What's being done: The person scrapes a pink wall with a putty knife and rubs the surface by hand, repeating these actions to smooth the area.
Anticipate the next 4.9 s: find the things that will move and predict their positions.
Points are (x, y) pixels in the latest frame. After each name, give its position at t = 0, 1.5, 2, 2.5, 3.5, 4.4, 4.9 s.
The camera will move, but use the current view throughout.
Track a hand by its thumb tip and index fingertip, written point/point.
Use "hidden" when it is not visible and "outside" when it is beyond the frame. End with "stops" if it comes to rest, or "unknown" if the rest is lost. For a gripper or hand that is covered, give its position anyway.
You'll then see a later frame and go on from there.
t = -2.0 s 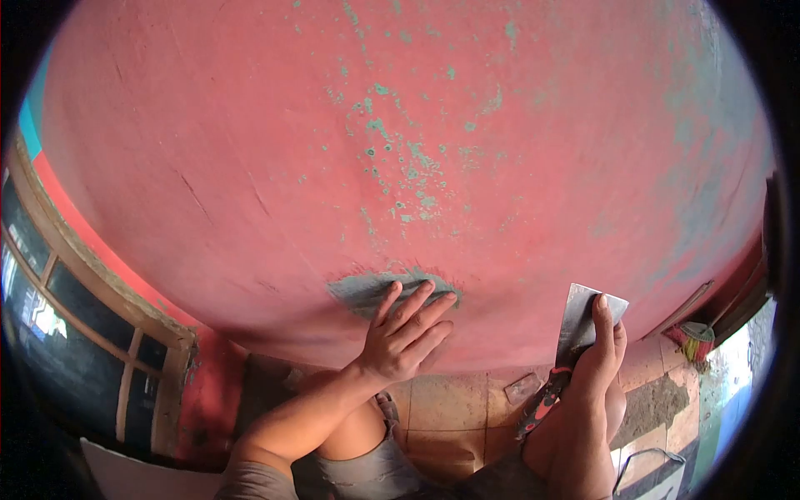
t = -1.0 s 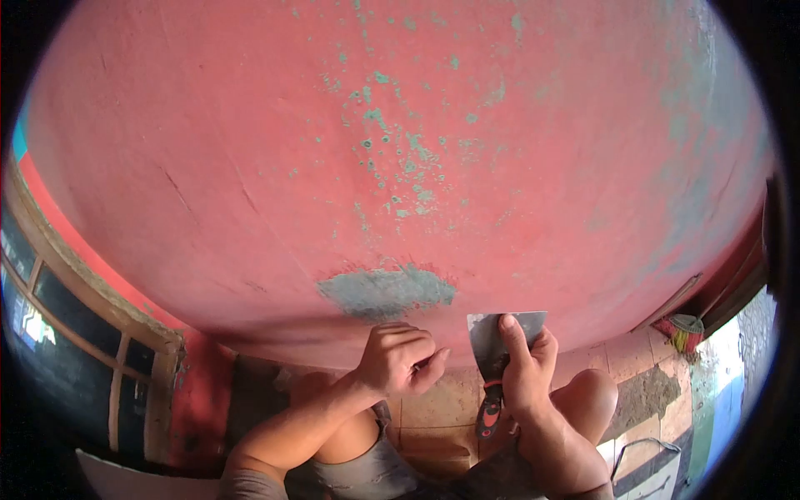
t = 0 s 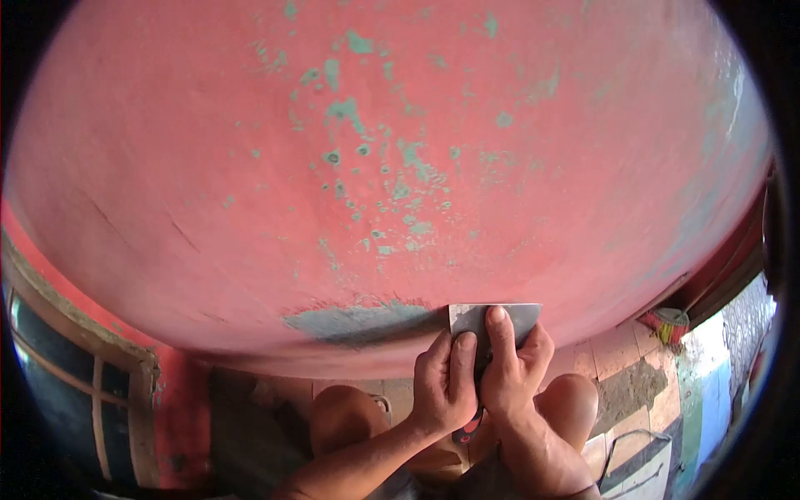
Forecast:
putty knife with red and black handle: (481, 362) (478, 371) (477, 373) (473, 376) (465, 369) (469, 376) (473, 372)
left hand: (467, 342)/(476, 340) (466, 338)/(472, 353) (465, 338)/(473, 346) (460, 337)/(470, 351) (445, 337)/(452, 346) (454, 345)/(461, 352) (456, 343)/(462, 348)
right hand: (494, 318)/(486, 326) (494, 318)/(484, 329) (493, 318)/(484, 334) (487, 321)/(482, 331) (477, 326)/(466, 338) (482, 338)/(471, 346) (486, 335)/(473, 347)

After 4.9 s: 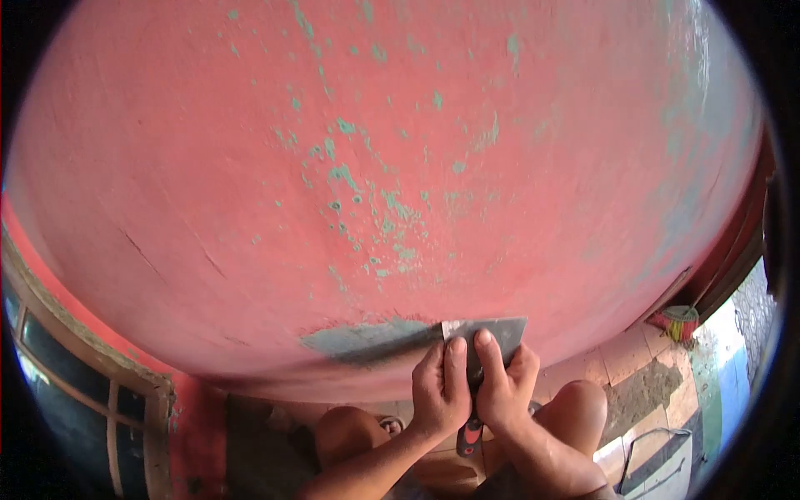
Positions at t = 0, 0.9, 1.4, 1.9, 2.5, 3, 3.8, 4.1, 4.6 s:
putty knife with red and black handle: (475, 376) (469, 382) (465, 380) (468, 375) (475, 378) (471, 368) (527, 364) (545, 370) (489, 393)
left hand: (458, 351)/(464, 356) (450, 345)/(456, 363) (443, 346)/(452, 360) (444, 347)/(452, 360) (458, 339)/(465, 356) (443, 335)/(452, 351) (366, 368)/(373, 355) (446, 364)/(418, 324) (457, 386)/(466, 392)
right hand: (484, 341)/(474, 354) (477, 336)/(467, 348) (473, 337)/(465, 351) (472, 338)/(466, 353) (485, 335)/(474, 348) (477, 331)/(467, 345) (555, 312)/(540, 318) (572, 313)/(555, 323) (495, 349)/(484, 363)

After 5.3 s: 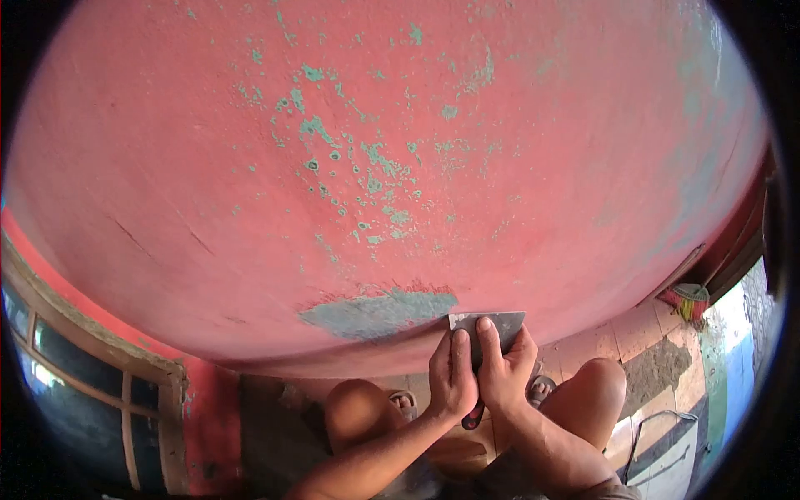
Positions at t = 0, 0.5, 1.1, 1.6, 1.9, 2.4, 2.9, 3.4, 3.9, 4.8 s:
putty knife with red and black handle: (478, 362) (480, 356) (484, 365) (485, 362) (486, 360) (488, 357) (485, 361) (482, 364) (491, 352) (488, 357)
left hand: (460, 335)/(479, 329) (462, 329)/(478, 333) (469, 333)/(482, 338) (471, 332)/(484, 341) (472, 327)/(485, 337) (471, 327)/(484, 335) (469, 335)/(485, 335) (472, 341)/(482, 346) (480, 340)/(485, 339) (476, 331)/(489, 340)

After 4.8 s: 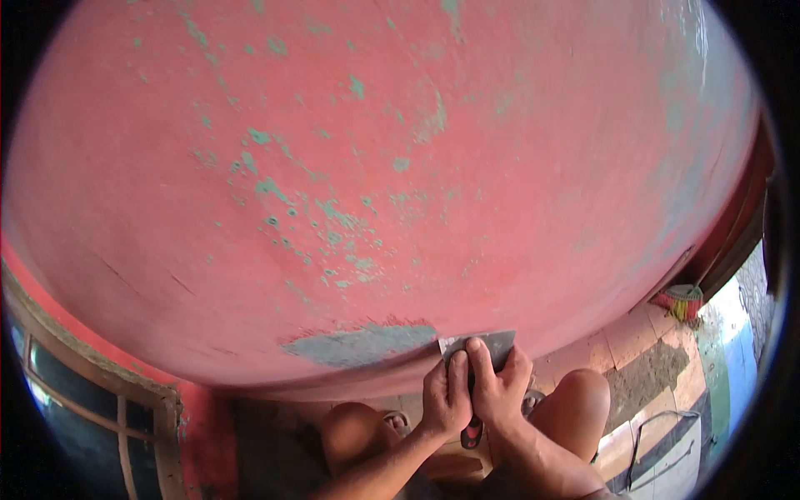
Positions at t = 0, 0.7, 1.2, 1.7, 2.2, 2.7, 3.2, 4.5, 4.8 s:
putty knife with red and black handle: (472, 381) (475, 381) (476, 378) (478, 377) (475, 378) (472, 383) (474, 383) (474, 380) (542, 381)
left hand: (459, 357)/(473, 363) (461, 360)/(472, 366) (462, 356)/(470, 352) (465, 354)/(472, 355) (463, 359)/(468, 347) (459, 356)/(467, 359) (456, 354)/(472, 359) (458, 351)/(474, 359) (469, 392)/(448, 396)
right hand: (477, 342)/(476, 349) (476, 342)/(476, 350) (475, 341)/(478, 346) (478, 335)/(478, 341) (476, 339)/(477, 340) (474, 341)/(473, 345) (474, 340)/(473, 344) (475, 342)/(475, 346) (567, 317)/(556, 321)

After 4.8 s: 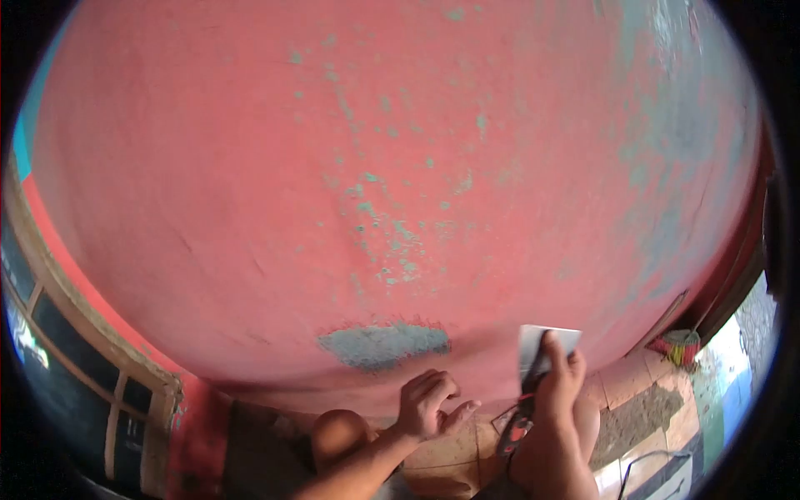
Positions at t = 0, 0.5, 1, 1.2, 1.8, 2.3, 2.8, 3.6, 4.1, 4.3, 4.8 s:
putty knife with red and black handle: (531, 386) (585, 359) (576, 360) (578, 360) (578, 362) (577, 363) (576, 361) (575, 362) (566, 368) (529, 387) (435, 386)
left hand: (469, 392)/(451, 396) (437, 381)/(457, 358) (421, 350)/(424, 321) (387, 334)/(355, 296) (265, 318)/(214, 299) unknown
right hand: (554, 333)/(545, 338) (614, 310)/(599, 312) (607, 308)/(594, 313) (607, 307)/(596, 314) (608, 309)/(597, 308) (605, 309)/(593, 308) (607, 308)/(592, 307) (606, 310)/(591, 309) (599, 314)/(589, 315) (557, 330)/(546, 336) (444, 330)/(439, 337)

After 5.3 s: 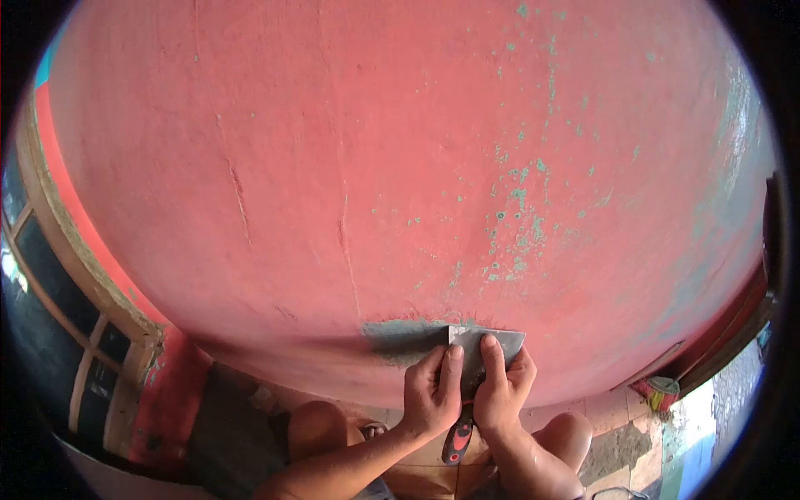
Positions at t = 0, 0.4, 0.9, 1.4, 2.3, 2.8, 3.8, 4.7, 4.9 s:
left hand: (456, 350)/(458, 371) (457, 345)/(461, 368) (457, 340)/(460, 362) (458, 339)/(460, 360) (449, 339)/(448, 364) (457, 353)/(462, 368) (467, 346)/(470, 360) (462, 353)/(471, 354) (466, 346)/(469, 367)
right hand: (492, 337)/(483, 344) (494, 337)/(484, 344) (492, 332)/(484, 339) (490, 335)/(483, 341) (477, 345)/(466, 351) (483, 345)/(476, 353) (491, 349)/(480, 355) (488, 352)/(475, 357) (492, 345)/(483, 350)

